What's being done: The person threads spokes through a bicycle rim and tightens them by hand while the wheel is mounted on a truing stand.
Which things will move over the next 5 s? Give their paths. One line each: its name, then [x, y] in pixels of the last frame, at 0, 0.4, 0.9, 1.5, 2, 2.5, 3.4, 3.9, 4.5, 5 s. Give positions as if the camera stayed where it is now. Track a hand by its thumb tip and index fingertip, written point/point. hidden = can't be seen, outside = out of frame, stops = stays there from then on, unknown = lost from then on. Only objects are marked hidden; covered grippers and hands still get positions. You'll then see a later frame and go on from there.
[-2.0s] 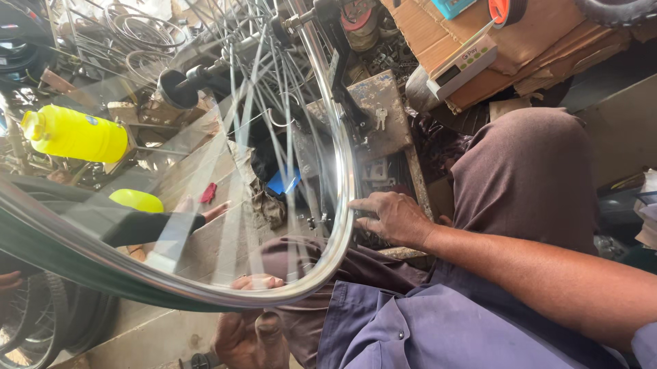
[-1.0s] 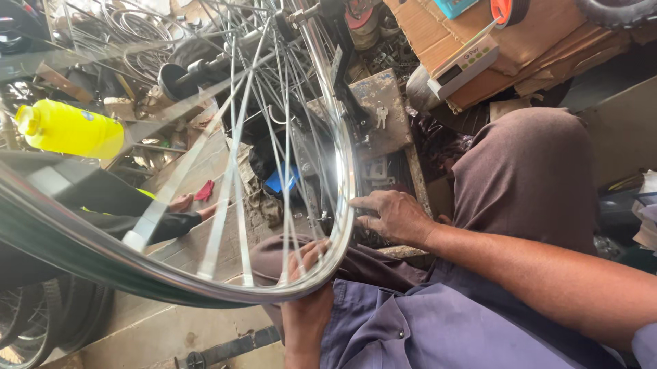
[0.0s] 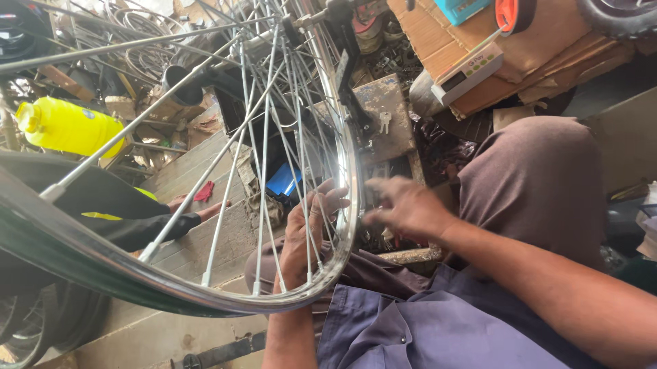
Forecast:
green and chrome spoked bicycle wheel: [221, 164] [223, 161] [211, 162] [205, 157] [200, 161] [204, 166] [206, 172] [207, 165] stops
ring-shaped metal spoke wrench: hidden [379, 183] [362, 206] [372, 205] [341, 219] [343, 220] [342, 217] [347, 183] [337, 209] [337, 213]
left hand: [319, 196]/[333, 184] [303, 194]/[313, 179] [317, 200]/[311, 178] [323, 206]/[329, 201] [322, 205]/[330, 201] [323, 205]/[335, 209] [324, 204]/[330, 204] [325, 208]/[310, 196] [315, 207]/[316, 205] [316, 208]/[311, 204]
right hand: [362, 216]/[365, 179] [385, 190]/[376, 177] [375, 206]/[357, 192] [370, 200]/[356, 194] [349, 216]/[337, 204] [343, 217]/[335, 212] [344, 218]/[345, 212] [347, 189]/[345, 180] [318, 211]/[319, 206] [324, 214]/[325, 214]

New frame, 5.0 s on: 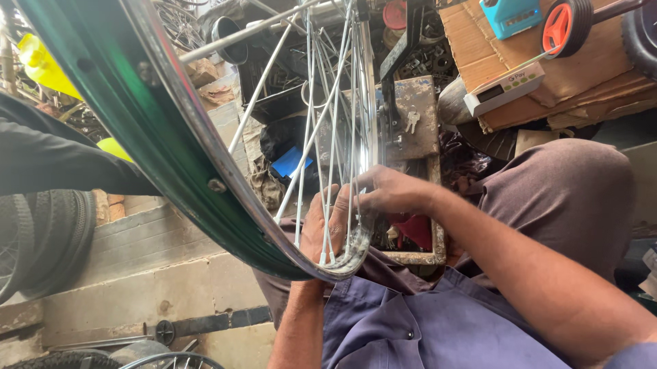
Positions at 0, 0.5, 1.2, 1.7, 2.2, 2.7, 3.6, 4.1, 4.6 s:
left hand: [343, 193]/[331, 190] [343, 193]/[339, 191] [344, 193]/[333, 192] [342, 195]/[339, 189] [343, 194]/[345, 188] [334, 196]/[348, 193] [334, 196]/[343, 197] [335, 194]/[345, 196] [333, 195]/[335, 196]
right hand: [345, 201]/[343, 203] [348, 202]/[348, 199] [350, 210]/[344, 197] [346, 209]/[362, 203] [364, 205]/[358, 208] [359, 207]/[351, 196] [357, 210]/[348, 209] [358, 211]/[344, 206] [351, 221]/[351, 208]

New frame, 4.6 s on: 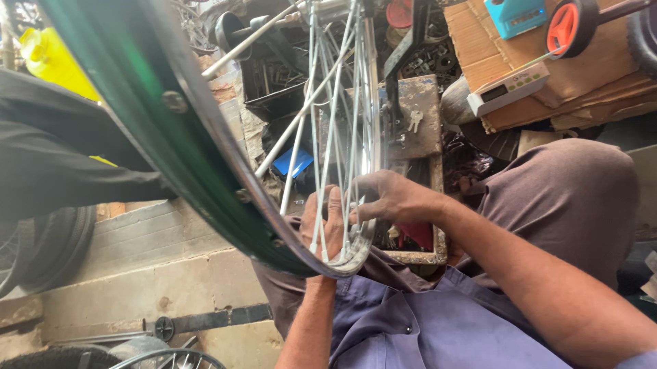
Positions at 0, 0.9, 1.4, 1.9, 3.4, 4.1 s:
ring-shaped metal spoke wrench: [355, 209] [358, 197] [365, 200] [365, 192] [368, 200] [364, 204]
left hand: [334, 192]/[336, 194] [349, 198]/[340, 186] [353, 197]/[351, 184] [353, 194]/[344, 184] [342, 196]/[347, 181] [333, 195]/[345, 185]
right hand: [352, 218]/[352, 206] [353, 195]/[344, 187] [365, 201]/[359, 197] [349, 196]/[359, 190] [368, 198]/[355, 189] [366, 207]/[376, 209]

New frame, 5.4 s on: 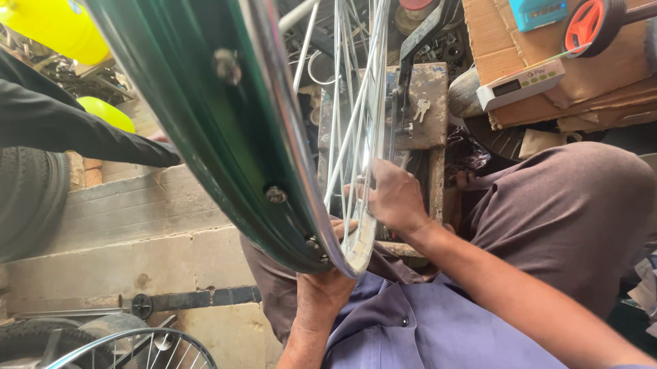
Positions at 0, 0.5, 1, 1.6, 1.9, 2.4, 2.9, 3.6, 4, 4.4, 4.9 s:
green and chrome spoked bicycle wheel: [267, 128] [270, 124] [276, 128] [264, 134] [284, 133] [282, 133] [278, 129] [273, 128] [268, 129] [298, 128] [278, 126]
ring-shaped metal spoke wrench: [364, 184] [376, 168] [374, 194] [373, 180] [375, 193] [372, 192] [375, 192] [361, 191] [363, 185] [397, 157] [376, 177]
left hand: [359, 244]/[359, 229] [356, 249]/[351, 235] [347, 253]/[349, 238] [341, 254]/[343, 239] [343, 260]/[343, 253] [350, 259]/[341, 248] [345, 259]/[347, 245] [349, 252]/[348, 236] [351, 253]/[346, 233] [341, 248]/[344, 236] [339, 250]/[343, 228]
right hand: [346, 190]/[368, 182] [367, 170]/[375, 159] [369, 189]/[376, 193] [371, 181]/[368, 168] [376, 194]/[370, 174] [353, 198]/[367, 193] [375, 191]/[378, 191] [359, 204]/[356, 193] [354, 189]/[370, 181] [392, 151]/[388, 145] [375, 174]/[371, 163]

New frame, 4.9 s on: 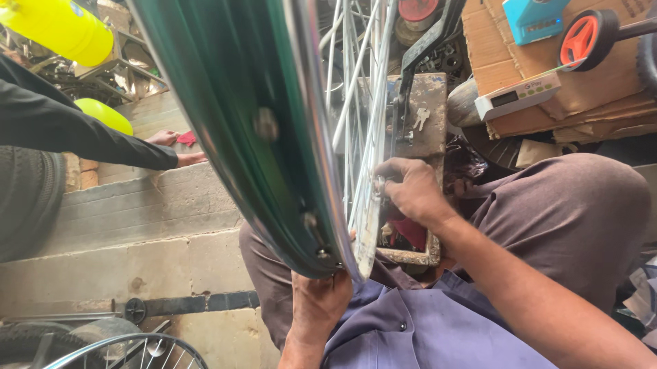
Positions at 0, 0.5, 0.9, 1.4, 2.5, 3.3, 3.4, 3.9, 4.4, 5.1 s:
green and chrome spoked bicycle wheel: [285, 131] [280, 134] [286, 134] [276, 131] [273, 134] [290, 133] [293, 135] [283, 129] [305, 137] [299, 135]
ring-shaped metal spoke wrench: [379, 184] [368, 195] [388, 169] [371, 202] [373, 190] [368, 199] [369, 198] [368, 183] [373, 178] [381, 171]
left hand: [343, 256]/[348, 234] [344, 260]/[345, 243] [345, 261]/[350, 238] [343, 263]/[346, 241] [345, 259]/[348, 242] [345, 258]/[352, 248] [347, 257]/[352, 245] [348, 254]/[362, 241] [349, 263]/[352, 256] [348, 261]/[351, 257]
right hand: [378, 182]/[374, 170] [361, 199]/[363, 180] [391, 172]/[386, 172] [370, 212]/[358, 199] [374, 192]/[370, 185] [366, 201]/[374, 206] [362, 199]/[372, 200] [353, 184]/[379, 186] [372, 211]/[359, 203] [378, 171]/[375, 166]

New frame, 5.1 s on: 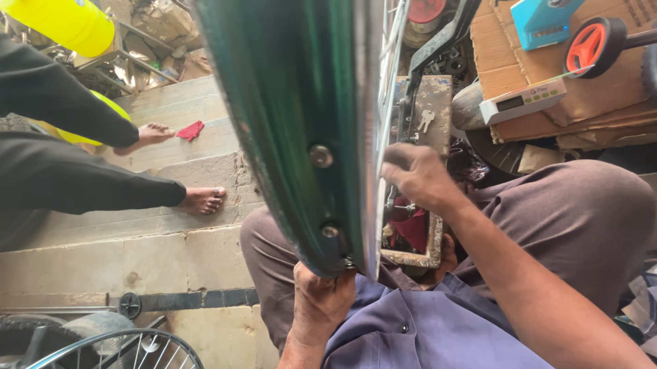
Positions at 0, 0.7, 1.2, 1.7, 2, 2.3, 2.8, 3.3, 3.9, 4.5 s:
green and chrome spoked bicycle wheel: [310, 131] [327, 130] [323, 132] [314, 132] [313, 132] [313, 133] [335, 132] [305, 137] [291, 135] [276, 136]
ring-shaped metal spoke wrench: [388, 171] hidden hidden hidden hidden [393, 164] [447, 142] [421, 147] [423, 150] [422, 154]
left hand: [353, 259]/[357, 255] [357, 263]/[357, 249] [360, 262]/[356, 246] [359, 261]/[357, 246] [360, 264]/[356, 250] [355, 264]/[357, 253] [349, 253]/[357, 243] [354, 272]/[343, 246] [331, 316]/[292, 260] [351, 286]/[319, 250]
right hand: [386, 171]/[382, 165] [384, 198]/[380, 201] [386, 207]/[380, 205] [380, 202]/[377, 205] [369, 202]/[372, 203] [394, 174]/[390, 172] [453, 149]/[442, 121] [433, 148]/[427, 137] [433, 150]/[427, 140] [432, 151]/[426, 143]

